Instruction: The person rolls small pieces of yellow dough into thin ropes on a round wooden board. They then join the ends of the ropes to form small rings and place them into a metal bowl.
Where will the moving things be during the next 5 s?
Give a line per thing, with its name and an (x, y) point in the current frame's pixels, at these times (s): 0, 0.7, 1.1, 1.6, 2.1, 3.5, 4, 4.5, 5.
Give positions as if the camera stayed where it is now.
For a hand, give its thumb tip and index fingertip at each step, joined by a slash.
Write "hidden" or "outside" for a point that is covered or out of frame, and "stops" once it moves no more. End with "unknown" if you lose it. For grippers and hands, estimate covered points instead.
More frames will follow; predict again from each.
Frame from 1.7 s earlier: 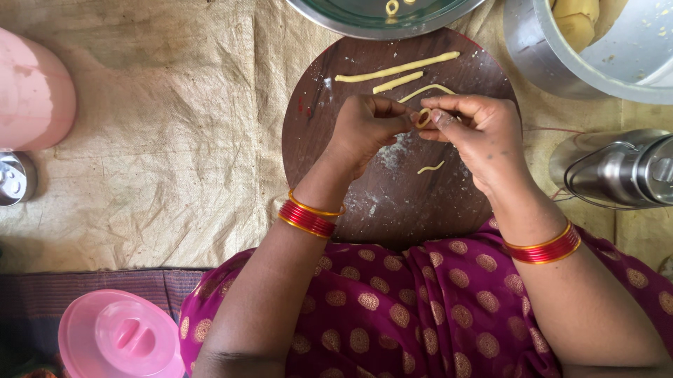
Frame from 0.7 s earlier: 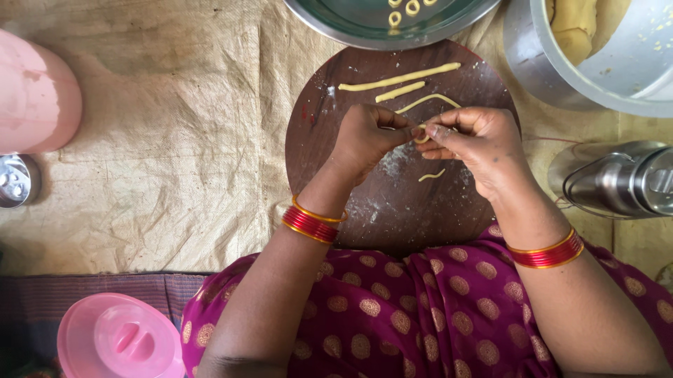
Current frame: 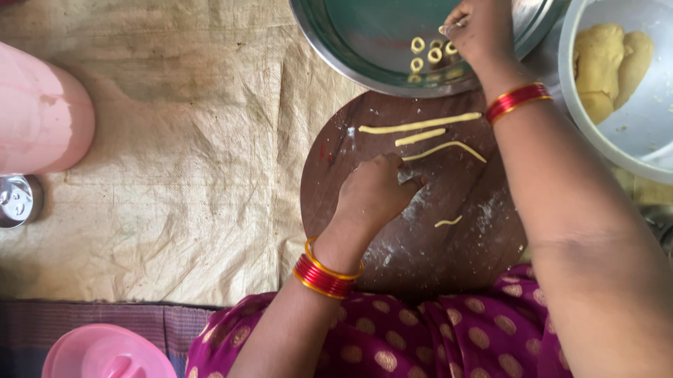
small yellow dough piece: (448, 222) (448, 222) (448, 220) (427, 215) stops
left hand: (425, 182)/(401, 168) (424, 184)/(396, 171) (423, 191)/(398, 181) (422, 212)/(420, 206) (410, 207)/(418, 205) (376, 173)/(358, 164) (376, 175)/(358, 164) (376, 173)/(358, 165) (376, 174)/(358, 157)
right hand: (442, 27)/(446, 24) (466, 206)/(463, 194) (458, 229)/(456, 218) (439, 225)/(432, 212) (441, 218)/(439, 207) (399, 270)/(409, 212) (409, 269)/(423, 210) (411, 270)/(421, 211) (419, 265)/(429, 209)

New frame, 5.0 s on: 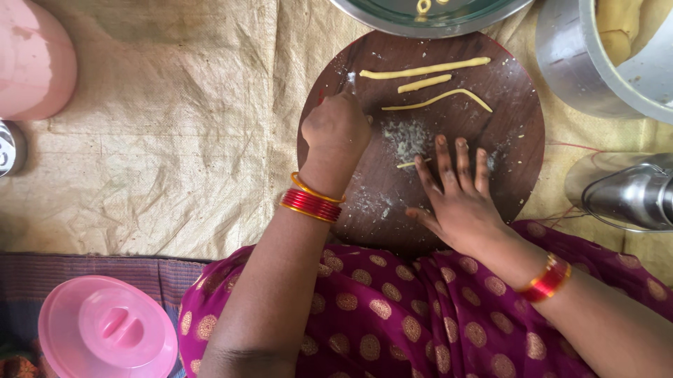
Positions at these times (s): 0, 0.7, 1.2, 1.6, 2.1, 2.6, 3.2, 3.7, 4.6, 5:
left hand: (367, 120)/(348, 103) (361, 119)/(343, 110) stops
right hand: (408, 211)/(420, 155) (410, 201)/(421, 146) (418, 198)/(424, 146) (395, 208)/(401, 153) (392, 200)/(400, 145) (399, 205)/(410, 151) (389, 217)/(399, 155) (386, 211)/(403, 152) (386, 218)/(404, 157) (387, 219)/(407, 158)

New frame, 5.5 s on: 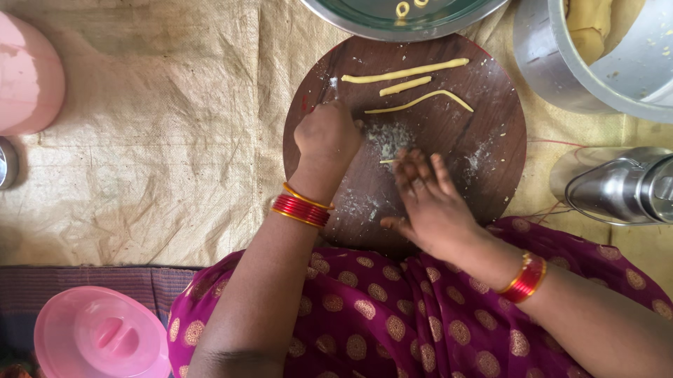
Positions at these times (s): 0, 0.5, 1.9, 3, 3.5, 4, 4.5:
small yellow dough piece: (391, 161) (404, 158) (401, 157) (397, 158) (400, 156) (412, 148) (420, 128)
left hand: (358, 124)/(340, 121) (390, 155)/(397, 150) (384, 158)/(378, 144) (380, 155)/(382, 152) (386, 155)/(387, 151) (407, 149)/(406, 129) (418, 136)/(417, 133)
right hand: (382, 223)/(398, 160) (409, 167)/(411, 159) (413, 164)/(420, 160) (423, 171)/(410, 167) (423, 168)/(415, 164) (410, 162)/(413, 138) (429, 141)/(427, 129)

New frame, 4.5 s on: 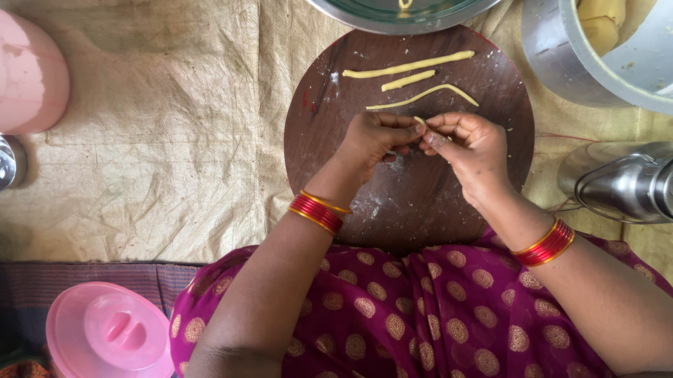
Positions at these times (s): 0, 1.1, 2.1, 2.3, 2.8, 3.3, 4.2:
small yellow dough piece: (421, 122) (428, 127) stops
left hand: (419, 131)/(418, 128) (425, 124)/(427, 114) (426, 124)/(425, 116) (422, 125)/(428, 117) (422, 130)/(427, 122) (428, 133)/(424, 126) (427, 123)/(423, 130)
right hand: (429, 136)/(427, 123) (438, 135)/(449, 110) (441, 131)/(441, 119) (440, 131)/(440, 119) (437, 135)/(437, 123) (437, 137)/(433, 127) (438, 131)/(437, 119)

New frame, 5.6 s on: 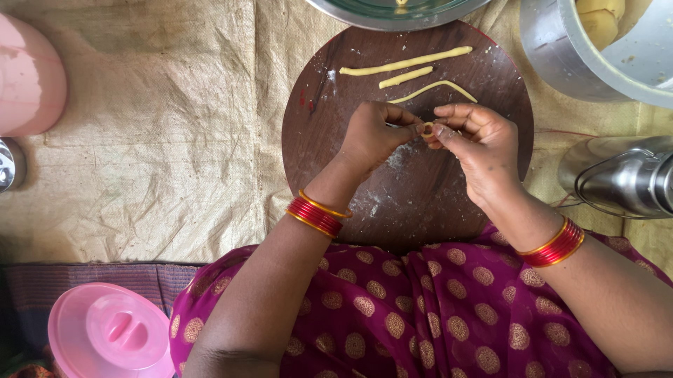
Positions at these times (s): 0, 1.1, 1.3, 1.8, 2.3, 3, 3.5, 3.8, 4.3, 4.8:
small yellow dough piece: (428, 130) outside outside outside stops
long thin yellow dough rope: (425, 89) (425, 89) (425, 89) (425, 89) (420, 89) (412, 140) (410, 145) (411, 140) (413, 151) (414, 133)
left hand: (419, 131)/(419, 126) (394, 108)/(379, 105) (371, 100)/(370, 96) (343, 91)/(343, 90) (351, 92)/(339, 91) (370, 160)/(366, 152) (342, 131)/(331, 123) (341, 116)/(328, 117) (324, 112)/(320, 113) (315, 104)/(314, 105)
right hand: (437, 128)/(438, 113) outside outside (456, 37)/(453, 40) (438, 88)/(439, 82) (436, 141)/(432, 131) (395, 156)/(407, 112) (364, 183)/(374, 123) (366, 204)/(374, 143) (333, 151)/(337, 96)

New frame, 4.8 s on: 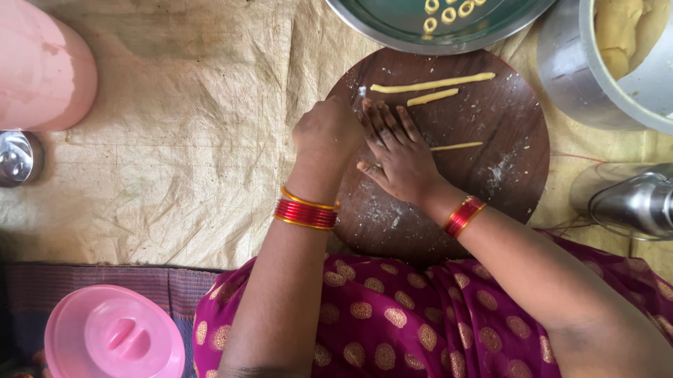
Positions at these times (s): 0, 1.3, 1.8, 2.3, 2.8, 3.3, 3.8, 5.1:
left hand: (345, 117)/(342, 117) (430, 227)/(407, 159) (431, 228)/(419, 160) (437, 223)/(421, 148) (448, 211)/(425, 131) (443, 212)/(420, 131) (442, 224)/(423, 149) (385, 150)/(383, 107)
right hand: (359, 164)/(365, 110) (428, 184)/(431, 138) (424, 205)/(432, 147) (425, 200)/(438, 139) (424, 187)/(436, 132) (440, 186)/(451, 128) (438, 205)/(448, 146) (448, 192)/(465, 134)

